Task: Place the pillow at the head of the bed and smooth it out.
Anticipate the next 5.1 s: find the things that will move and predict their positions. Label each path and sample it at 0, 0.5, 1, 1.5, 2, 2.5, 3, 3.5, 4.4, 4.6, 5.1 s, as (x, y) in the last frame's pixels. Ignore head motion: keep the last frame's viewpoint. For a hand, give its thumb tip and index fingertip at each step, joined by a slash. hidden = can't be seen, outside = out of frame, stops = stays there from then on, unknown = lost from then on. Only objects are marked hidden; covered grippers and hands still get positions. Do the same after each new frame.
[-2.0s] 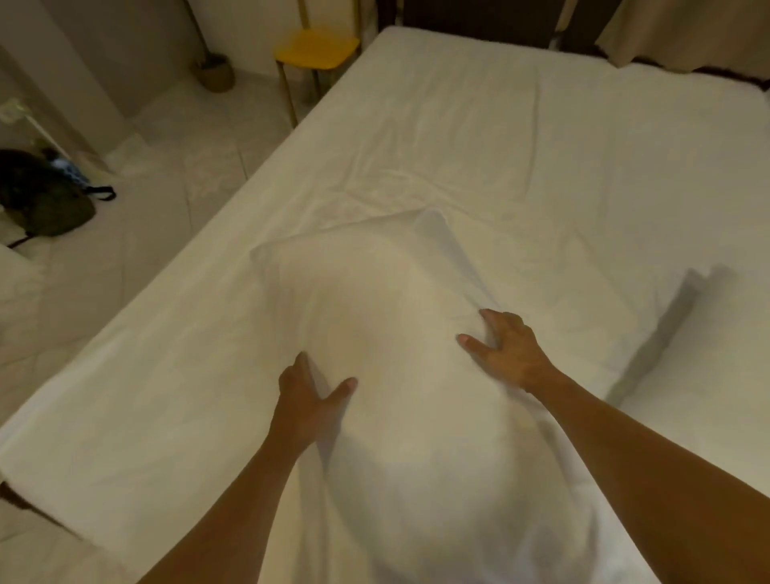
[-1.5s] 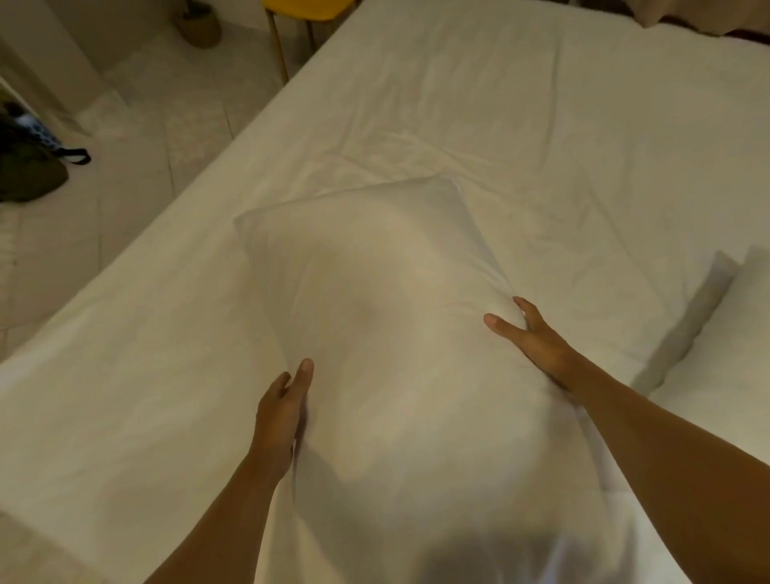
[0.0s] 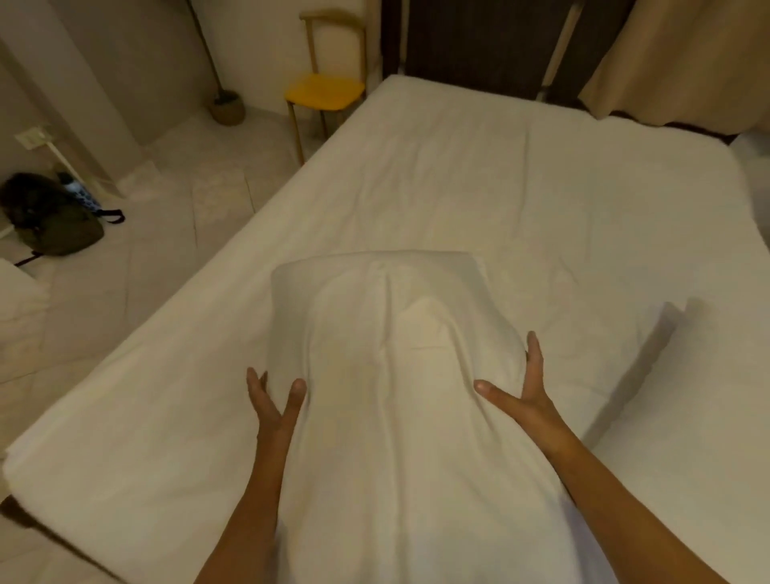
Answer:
white pillow: (409, 440) (610, 422) hidden hidden hidden hidden hidden hidden hidden hidden outside
left hand: (303, 373)/(255, 361) (462, 332)/(399, 207) unknown
right hand: (476, 380)/(522, 330) outside unknown

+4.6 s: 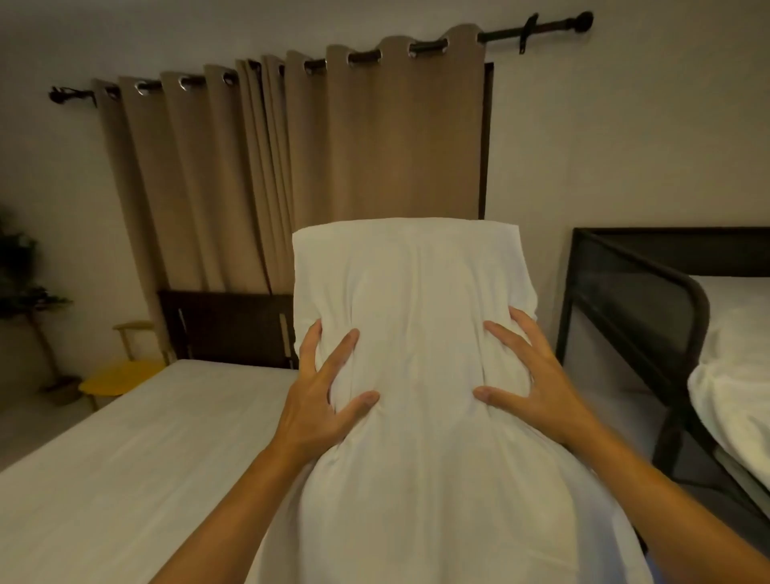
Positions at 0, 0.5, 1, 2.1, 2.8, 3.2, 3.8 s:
white pillow: (427, 421) (413, 348) (407, 310) (352, 282) (336, 283) (314, 288) (276, 280)
left hand: (377, 395)/(358, 331) (383, 327)/(368, 292) (383, 296)/(372, 271) (333, 278)/(316, 263) (318, 288)/(300, 276) (296, 292)/(277, 281) (259, 286)/(241, 274)
right hand: (474, 393)/(486, 323) (442, 325)/(446, 286) (428, 291)/(430, 265) (359, 272)/(352, 254) (335, 276)/(321, 263) (313, 281)/(300, 268) (276, 274)/(263, 263)

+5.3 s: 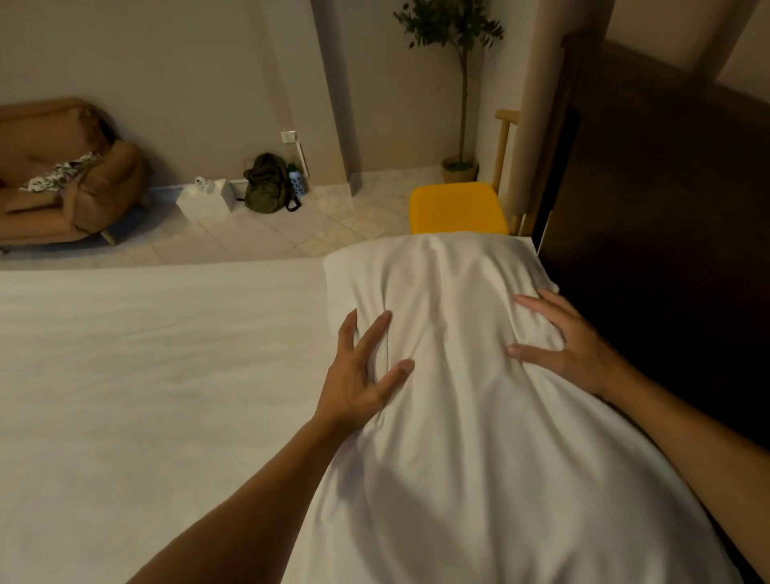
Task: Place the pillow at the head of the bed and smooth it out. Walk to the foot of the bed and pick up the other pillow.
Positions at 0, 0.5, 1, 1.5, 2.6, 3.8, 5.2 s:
white pillow: (467, 391) (466, 373) (454, 382) stops
left hand: (410, 362)/(388, 312) (407, 352)/(389, 314) (449, 307)/(441, 277) (408, 339)/(390, 310) (443, 334)/(436, 303) (409, 371)/(390, 341) unknown
right hand: (509, 351)/(512, 299) (499, 342)/(505, 298) (466, 305)/(474, 276) (496, 343)/(505, 316) (467, 338)/(467, 307) (530, 367)/(539, 340) unknown

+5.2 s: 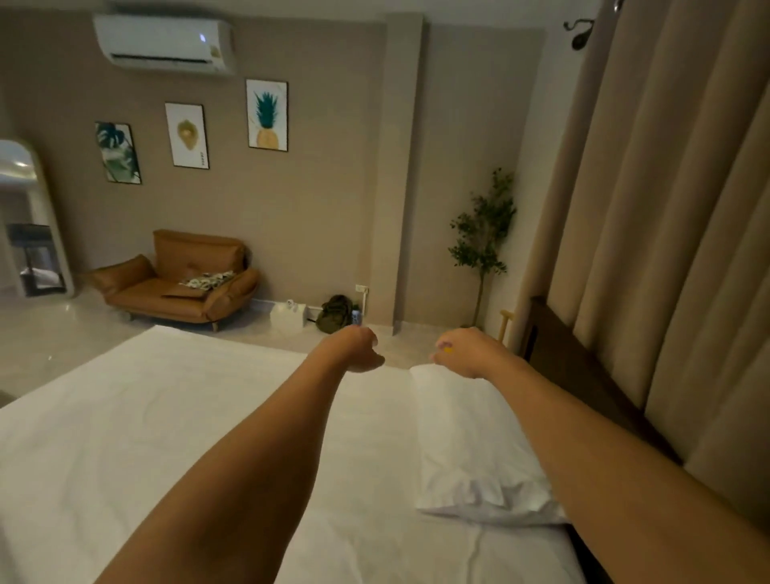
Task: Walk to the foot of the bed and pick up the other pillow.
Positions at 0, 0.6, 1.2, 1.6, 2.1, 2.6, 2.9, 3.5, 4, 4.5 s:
left hand: (382, 356)/(374, 338) (279, 425)/(279, 384) outside unknown
right hand: (435, 356)/(443, 367) (339, 418)/(357, 384) (45, 569)/(96, 485) outside unknown

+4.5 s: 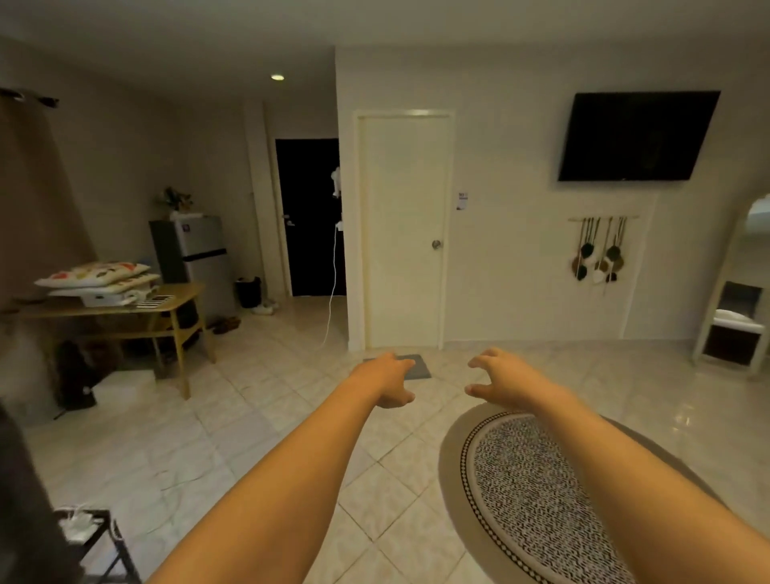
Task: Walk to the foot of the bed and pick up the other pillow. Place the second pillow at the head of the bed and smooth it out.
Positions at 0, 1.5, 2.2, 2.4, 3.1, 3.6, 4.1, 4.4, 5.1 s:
left hand: (412, 394)/(409, 358) (729, 364)/(760, 355) outside outside outside outside outside outside outside
right hand: (464, 389)/(469, 363) outside outside outside outside outside outside outside outside

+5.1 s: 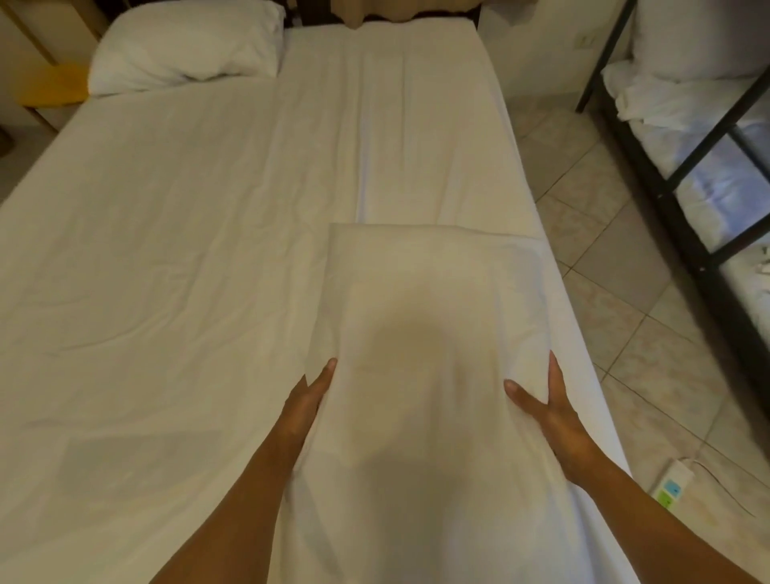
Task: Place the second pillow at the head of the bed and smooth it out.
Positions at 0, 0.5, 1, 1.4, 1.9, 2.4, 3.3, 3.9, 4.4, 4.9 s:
white pillow: (427, 409) (463, 375) (702, 291) outside hidden hidden hidden hidden outside outside
left hand: (337, 357)/(337, 362) (394, 334)/(306, 250) unknown
right hand: (506, 381)/(542, 344) (554, 368)/(585, 277) unknown

